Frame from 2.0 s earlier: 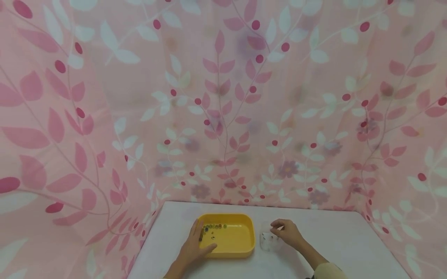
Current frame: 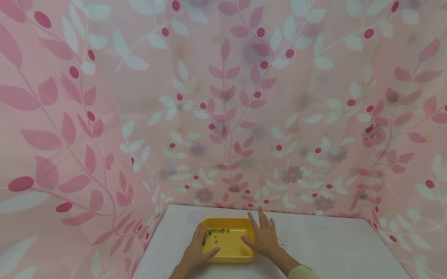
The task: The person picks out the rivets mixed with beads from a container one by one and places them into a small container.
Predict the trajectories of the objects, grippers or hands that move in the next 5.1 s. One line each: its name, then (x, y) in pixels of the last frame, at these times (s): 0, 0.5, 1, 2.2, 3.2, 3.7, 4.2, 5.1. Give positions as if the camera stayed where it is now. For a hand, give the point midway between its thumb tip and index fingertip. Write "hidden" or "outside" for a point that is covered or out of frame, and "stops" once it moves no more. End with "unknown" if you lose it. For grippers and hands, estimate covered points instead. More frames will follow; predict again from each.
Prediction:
right hand: (244, 227) (237, 230) (231, 231) (217, 233) (216, 247) stops

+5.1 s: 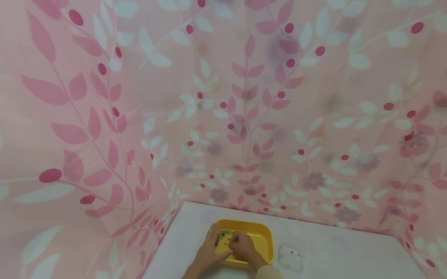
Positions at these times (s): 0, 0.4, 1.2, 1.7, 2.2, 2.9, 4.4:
small metal rivet: hidden (229, 242) (240, 238) (246, 235) (250, 237) (256, 239) (272, 242)
right hand: (228, 247) (228, 247) (238, 240) (243, 236) (248, 239) (254, 241) (270, 242)

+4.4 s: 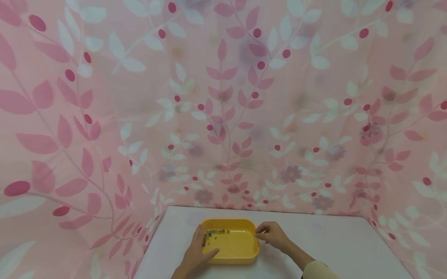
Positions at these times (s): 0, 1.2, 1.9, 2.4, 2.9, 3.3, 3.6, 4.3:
small metal rivet: (256, 235) (277, 236) (279, 236) (276, 231) hidden hidden hidden hidden
right hand: (254, 236) (275, 237) (279, 237) (276, 232) (266, 219) (258, 221) (248, 223) (230, 229)

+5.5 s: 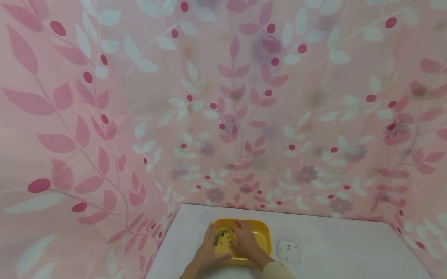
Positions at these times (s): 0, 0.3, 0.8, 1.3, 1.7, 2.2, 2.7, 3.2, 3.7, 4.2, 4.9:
small metal rivet: (228, 238) (228, 238) (228, 238) (227, 239) (227, 239) (228, 240) (231, 237) (235, 232) (251, 230) (264, 228) (276, 227)
right hand: (228, 236) (227, 240) (226, 241) (225, 243) (226, 242) (226, 244) (229, 242) (233, 234) (249, 233) (262, 230) (275, 229)

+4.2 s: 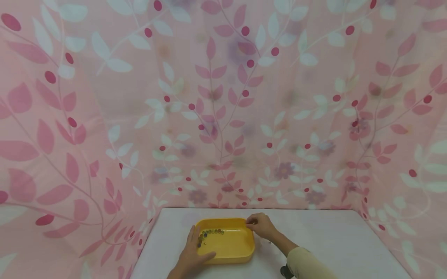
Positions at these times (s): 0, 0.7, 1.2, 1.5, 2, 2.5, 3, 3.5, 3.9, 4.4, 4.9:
small metal rivet: (247, 225) (258, 223) (264, 223) (267, 224) (273, 225) (273, 229) stops
right hand: (244, 227) (256, 225) (264, 224) (267, 226) (272, 227) (272, 231) stops

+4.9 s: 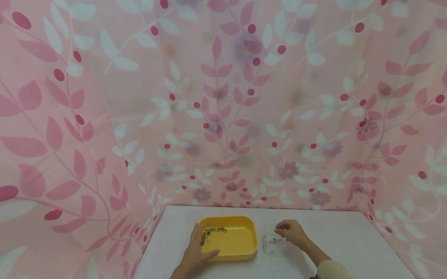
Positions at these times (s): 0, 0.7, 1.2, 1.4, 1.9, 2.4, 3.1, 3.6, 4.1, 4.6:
right hand: (275, 232) (263, 216) (257, 215) (256, 216) (251, 220) (247, 222) (241, 225) (234, 228) (227, 229) (219, 230)

